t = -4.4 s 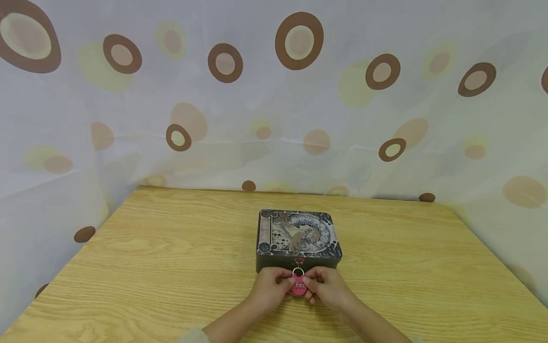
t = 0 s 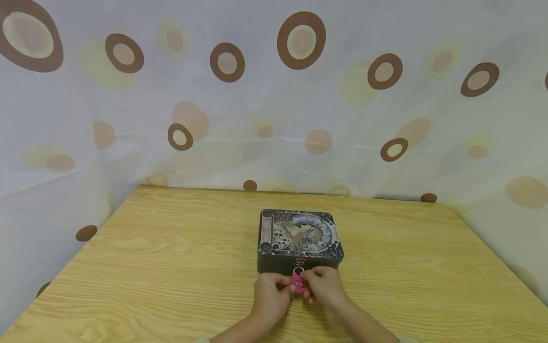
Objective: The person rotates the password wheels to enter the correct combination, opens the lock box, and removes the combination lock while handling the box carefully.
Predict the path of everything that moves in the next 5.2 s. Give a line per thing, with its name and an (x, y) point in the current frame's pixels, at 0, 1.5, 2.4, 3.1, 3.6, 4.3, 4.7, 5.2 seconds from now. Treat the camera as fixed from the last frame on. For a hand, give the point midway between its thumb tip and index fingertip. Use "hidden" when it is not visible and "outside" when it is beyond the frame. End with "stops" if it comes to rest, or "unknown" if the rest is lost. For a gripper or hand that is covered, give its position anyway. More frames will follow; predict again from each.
pink combination padlock: (298, 283) (297, 281) (298, 280) (297, 279) (295, 279) (300, 280) (303, 284) (309, 288)
right hand: (306, 272) (307, 271) (307, 272) (308, 270) (308, 269) (313, 271) (317, 274) (318, 275)

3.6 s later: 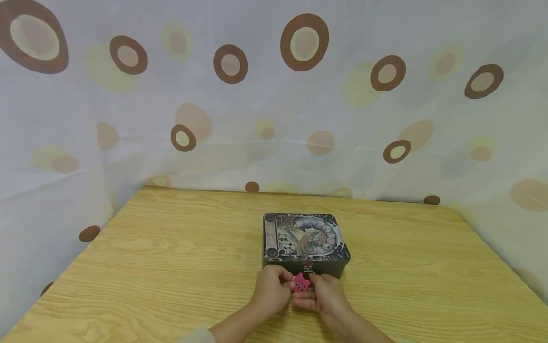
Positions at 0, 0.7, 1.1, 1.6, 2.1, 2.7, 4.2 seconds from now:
pink combination padlock: (301, 283) (306, 284) (310, 288) (316, 292) (320, 294) (329, 297) (369, 291)
left hand: (299, 279) (305, 280) (308, 284) (313, 287) (318, 289) (328, 292) (365, 288)
right hand: (313, 272) (319, 274) (323, 277) (324, 278) (328, 282) (336, 283) (378, 279)

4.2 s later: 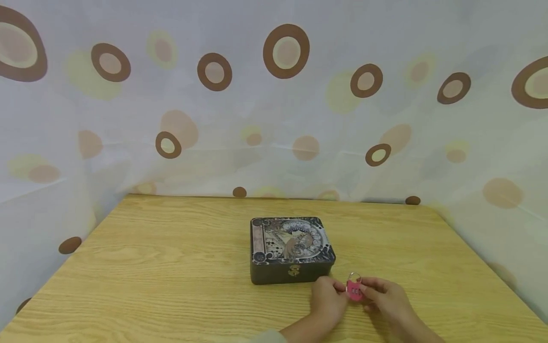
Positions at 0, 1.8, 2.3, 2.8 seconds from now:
pink combination padlock: (355, 290) (354, 270) stops
right hand: (363, 278) (362, 264) stops

